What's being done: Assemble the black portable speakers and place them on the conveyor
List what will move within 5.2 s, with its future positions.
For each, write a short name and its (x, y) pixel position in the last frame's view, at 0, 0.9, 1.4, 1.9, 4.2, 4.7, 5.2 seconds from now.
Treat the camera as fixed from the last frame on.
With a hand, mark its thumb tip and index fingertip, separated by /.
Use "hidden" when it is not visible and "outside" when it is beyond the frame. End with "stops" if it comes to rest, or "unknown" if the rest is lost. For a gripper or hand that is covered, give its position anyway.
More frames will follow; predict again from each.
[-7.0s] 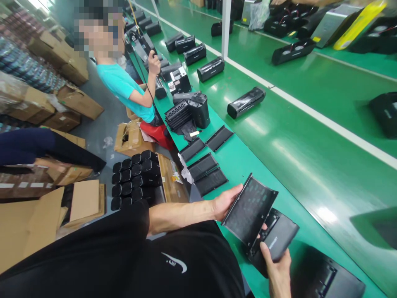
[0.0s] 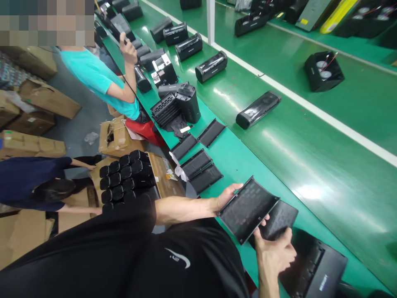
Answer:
black curved mesh panel: (248, 209) (251, 212) (251, 213) (250, 213) (248, 231) (256, 223) (253, 222)
left hand: (245, 183)/(263, 208) (243, 190)/(262, 215) (244, 190)/(260, 212) (244, 191)/(259, 211) (239, 204)/(241, 206) (239, 232)/(256, 214) (239, 234)/(256, 209)
right hand: (256, 220)/(290, 227) (236, 232)/(239, 215) (238, 226)/(240, 209) (240, 225)/(241, 208) (271, 248)/(267, 245) unknown

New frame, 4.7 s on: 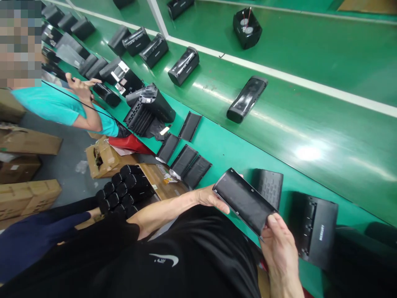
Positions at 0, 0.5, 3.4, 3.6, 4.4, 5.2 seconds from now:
black perforated speaker housing: (268, 189) (268, 189) (260, 227) (254, 230) (281, 209) (260, 238)
left hand: (229, 215)/(245, 192) (229, 217)/(243, 188) (237, 199)/(247, 173) (233, 206)/(241, 180) (236, 186)/(245, 190) (231, 213)/(241, 189)

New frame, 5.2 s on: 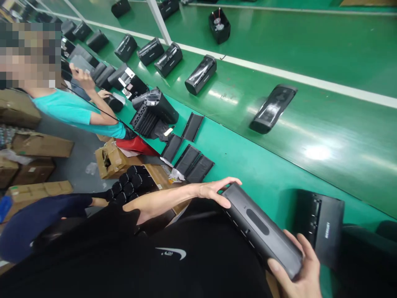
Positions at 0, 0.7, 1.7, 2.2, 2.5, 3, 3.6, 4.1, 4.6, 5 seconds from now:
black perforated speaker housing: (261, 231) (253, 220) (257, 207) hidden hidden hidden (386, 143) stops
black curved mesh panel: (200, 170) (200, 170) (200, 170) (200, 170) (200, 170) (201, 171) (238, 195) (263, 216) (271, 221) (269, 209)
left hand: (232, 207)/(242, 185) (236, 189)/(238, 182) (238, 180)/(245, 164) (215, 145)/(215, 146) (189, 163)/(191, 164) (192, 168)/(194, 168) (228, 175)/(234, 177) (238, 184)/(235, 202) (243, 190)/(233, 206) (244, 189)/(234, 198)
right hand: (270, 253)/(294, 234) (275, 236)/(281, 221) (274, 226)/(283, 209) unknown

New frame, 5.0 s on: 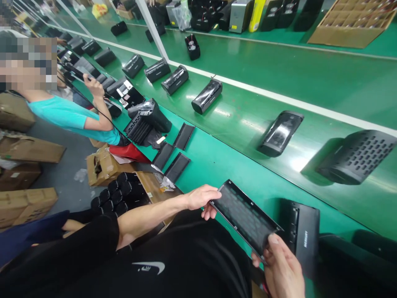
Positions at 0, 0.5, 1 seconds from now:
right hand: (269, 236)/(268, 249) (267, 229)/(264, 239) (264, 230)/(262, 237)

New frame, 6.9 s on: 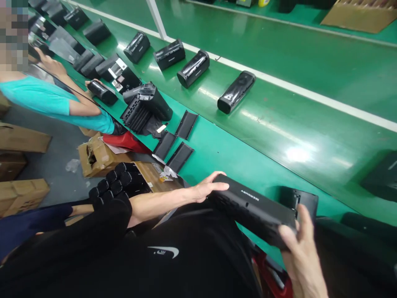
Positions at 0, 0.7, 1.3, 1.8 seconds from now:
black perforated speaker housing: (254, 210) (247, 191) stops
left hand: (229, 185)/(226, 176) (227, 175)/(224, 185) (227, 175)/(223, 185) (227, 176)/(226, 188)
right hand: (279, 224)/(295, 207) (264, 195)/(272, 193) (263, 197)/(264, 198) unknown

